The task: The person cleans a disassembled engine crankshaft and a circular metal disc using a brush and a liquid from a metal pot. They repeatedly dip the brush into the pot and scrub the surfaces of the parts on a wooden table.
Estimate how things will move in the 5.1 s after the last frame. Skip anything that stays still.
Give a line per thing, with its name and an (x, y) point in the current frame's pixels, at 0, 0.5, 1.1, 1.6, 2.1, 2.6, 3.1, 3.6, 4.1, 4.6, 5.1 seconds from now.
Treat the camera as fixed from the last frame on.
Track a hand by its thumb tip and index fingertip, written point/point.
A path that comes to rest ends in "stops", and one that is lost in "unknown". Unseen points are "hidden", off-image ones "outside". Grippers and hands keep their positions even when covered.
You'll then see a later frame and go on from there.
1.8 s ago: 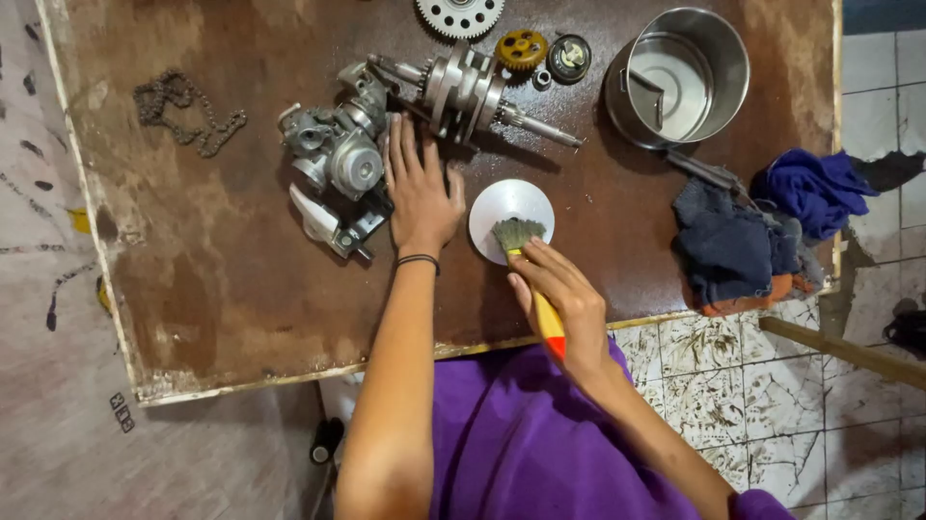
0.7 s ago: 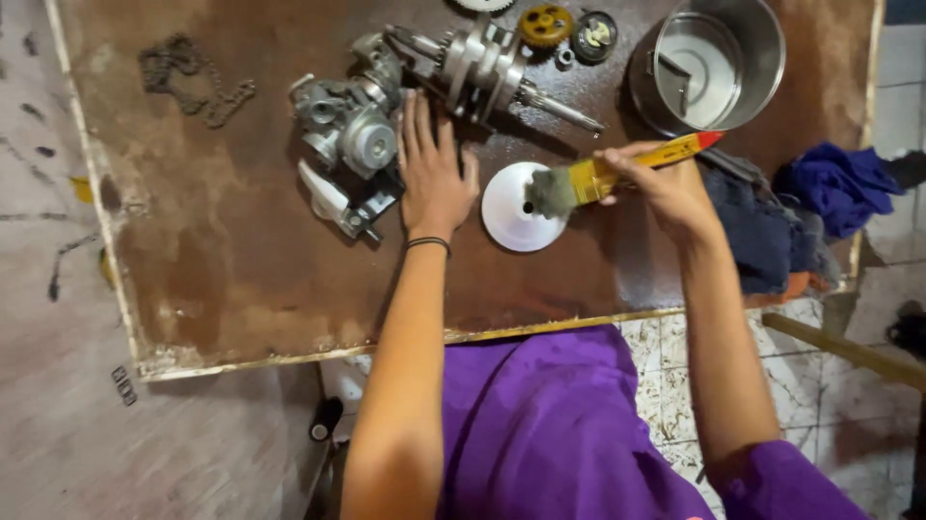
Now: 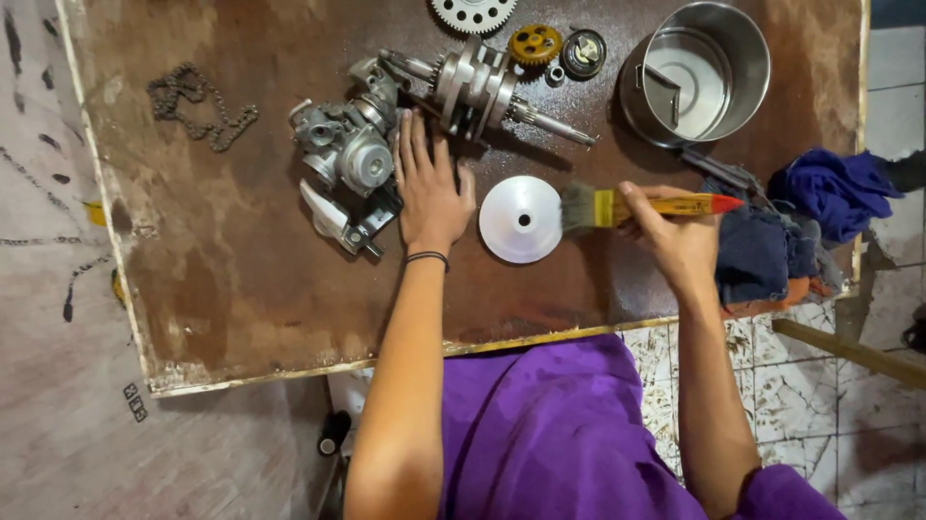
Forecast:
yellow paintbrush with red tip: (645, 207) (644, 209) (623, 199) (631, 189) (592, 197) (536, 171) (537, 182) (537, 188) (530, 204) (540, 170) (550, 161)
right hand: (622, 190)/(622, 197) (629, 191)/(626, 199) (596, 189)/(607, 187) (603, 183)/(622, 182) (559, 207)/(571, 190) (522, 189)/(533, 177) (526, 201)/(523, 186) (530, 209)/(529, 194) (521, 221)/(516, 209) (533, 200)/(531, 186) (533, 192)/(533, 183)

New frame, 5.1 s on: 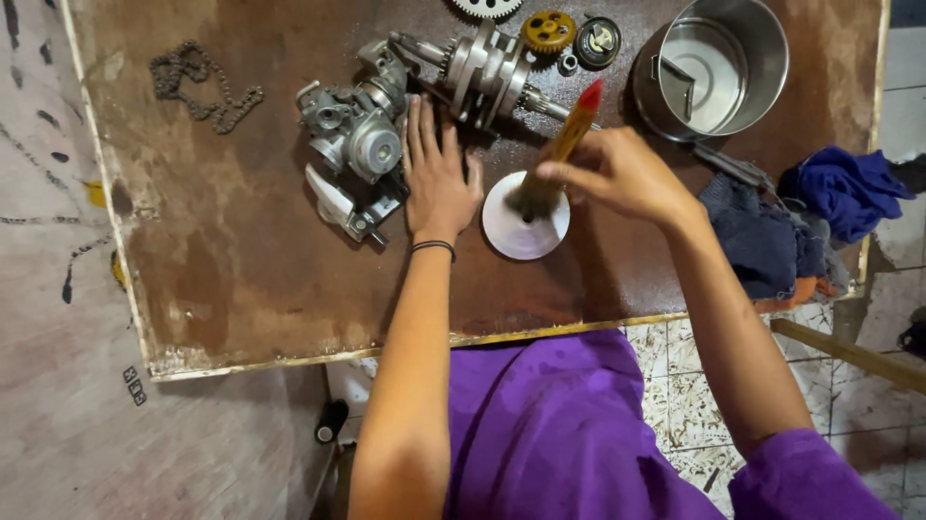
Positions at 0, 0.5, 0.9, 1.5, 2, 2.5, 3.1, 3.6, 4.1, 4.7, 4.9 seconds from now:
yellow paintbrush with red tip: (560, 150) (573, 134) (589, 142) (560, 144) (518, 164) (523, 189) (562, 197) (567, 210) (607, 178) (579, 207) (552, 224)
right hand: (542, 181)/(542, 172) (556, 165)/(553, 149) (563, 163)/(563, 148) (540, 164)/(539, 150) (503, 191)/(525, 178) (507, 216)/(519, 206) (533, 210)/(537, 206) (557, 208)/(557, 207) (590, 175)/(584, 166) (554, 214)/(550, 202) (544, 223)/(542, 217)

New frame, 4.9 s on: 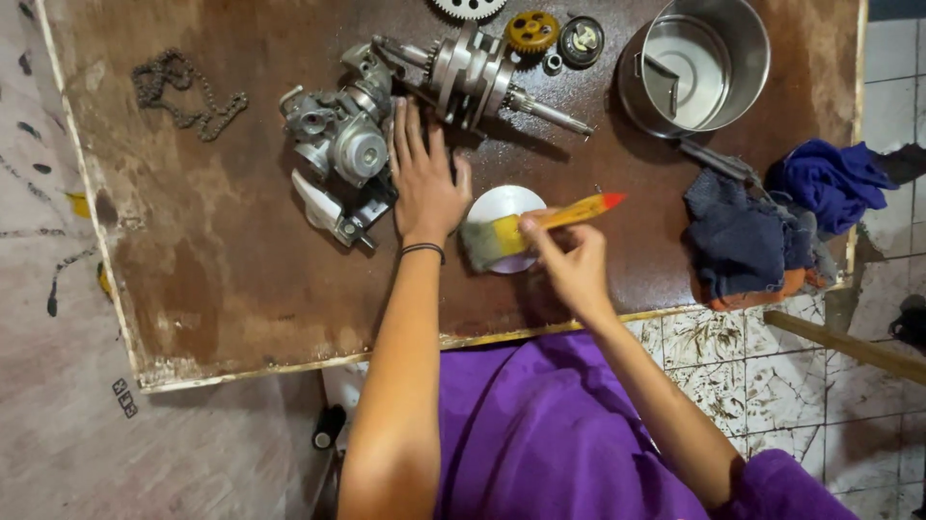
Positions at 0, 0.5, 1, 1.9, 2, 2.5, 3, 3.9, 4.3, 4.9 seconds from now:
yellow paintbrush with red tip: (541, 222) (553, 206) (586, 191) (526, 226) (553, 210) (544, 223) (556, 230) (601, 220) (604, 210) (611, 192)
right hand: (533, 222)/(531, 216) (542, 203)/(538, 203) (571, 190)/(561, 195) (527, 214)/(524, 217) (541, 212)/(539, 213) (541, 223)/(537, 218) (554, 225)/(548, 222) (592, 224)/(584, 220) (594, 211)/(587, 211) (597, 197)/(592, 191)

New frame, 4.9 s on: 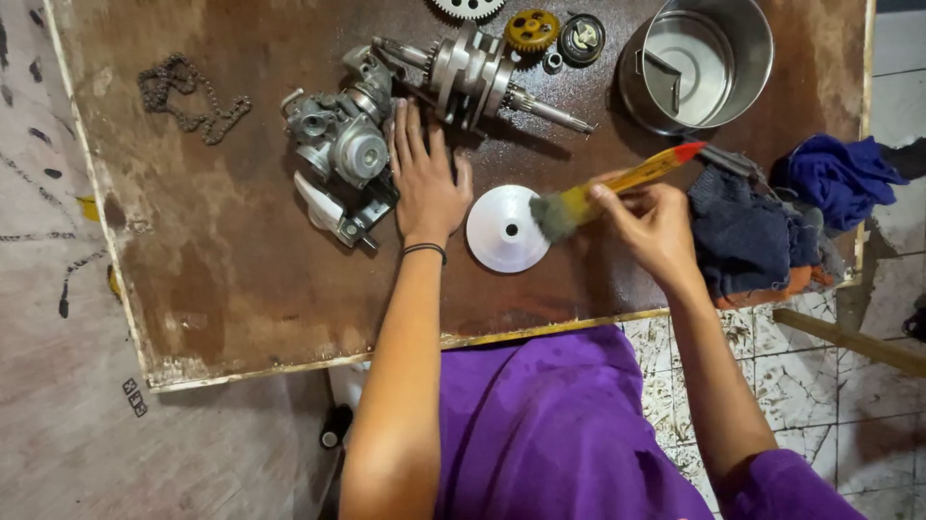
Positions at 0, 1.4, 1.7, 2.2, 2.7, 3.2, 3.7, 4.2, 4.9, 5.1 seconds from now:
yellow paintbrush with red tip: (613, 186) (561, 158) (548, 159) (537, 173) (516, 217) (524, 225) (551, 240) (580, 227) (575, 205) (563, 216)
right hand: (599, 192)/(594, 186) (538, 169)/(553, 163) (528, 174)/(543, 167) (520, 192)/(524, 179) (501, 225)/(515, 217) (517, 221)/(525, 220) (548, 239)/(546, 231) (567, 231)/(561, 226) (565, 215)/(559, 207) (554, 222)/(547, 215)

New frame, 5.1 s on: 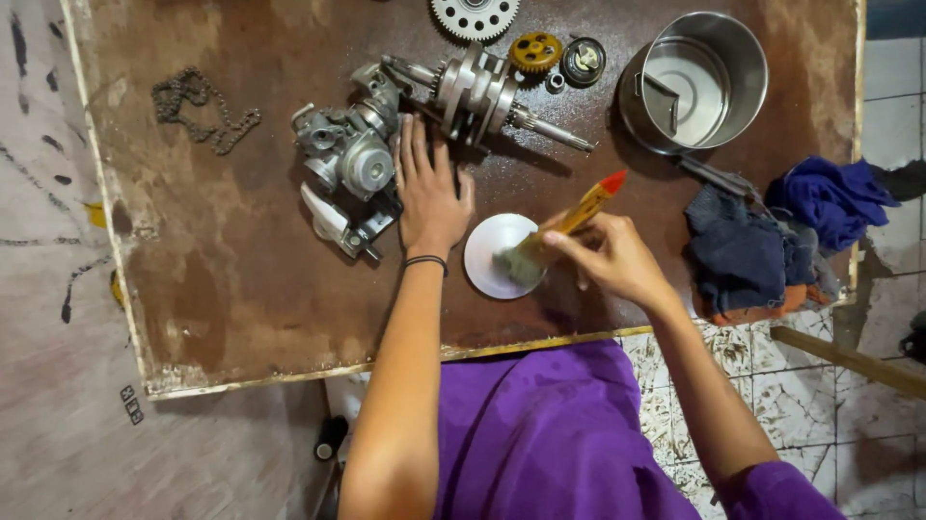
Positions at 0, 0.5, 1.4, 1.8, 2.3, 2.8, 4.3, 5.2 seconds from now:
yellow paintbrush with red tip: (563, 228) (610, 205) (607, 255) (586, 267) (606, 256) (601, 260) (601, 253) (554, 180)
right hand: (554, 234)/(547, 227) (584, 212)/(589, 200) (585, 250)/(592, 237) (572, 262)/(574, 249) (587, 248)/(585, 242) (583, 257)/(583, 247) (585, 250)/(585, 242) (548, 201)/(542, 187)

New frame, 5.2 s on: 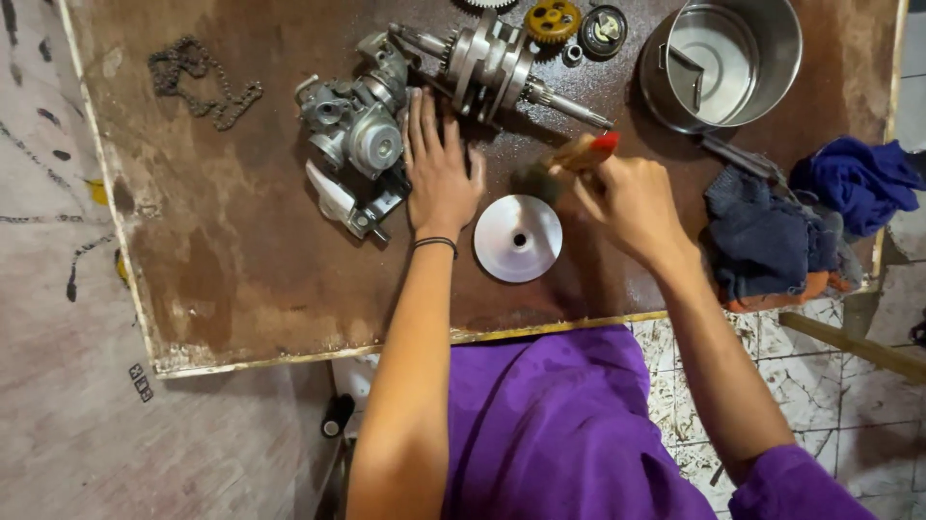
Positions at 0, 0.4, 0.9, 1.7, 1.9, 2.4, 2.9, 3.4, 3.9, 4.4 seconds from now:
yellow paintbrush with red tip: (573, 160) (527, 212) (529, 302) (539, 272) (548, 264) (530, 295) (565, 274) (555, 268) (535, 276) (559, 248)
right hand: (566, 182)/(559, 167) (536, 227)/(527, 202) (516, 302)/(521, 280) (536, 286)/(523, 270) (540, 290)/(523, 276) (523, 301)/(509, 286) (543, 277)/(531, 266) (534, 272)/(526, 259) (525, 283)/(510, 261) (546, 250)/(545, 218)

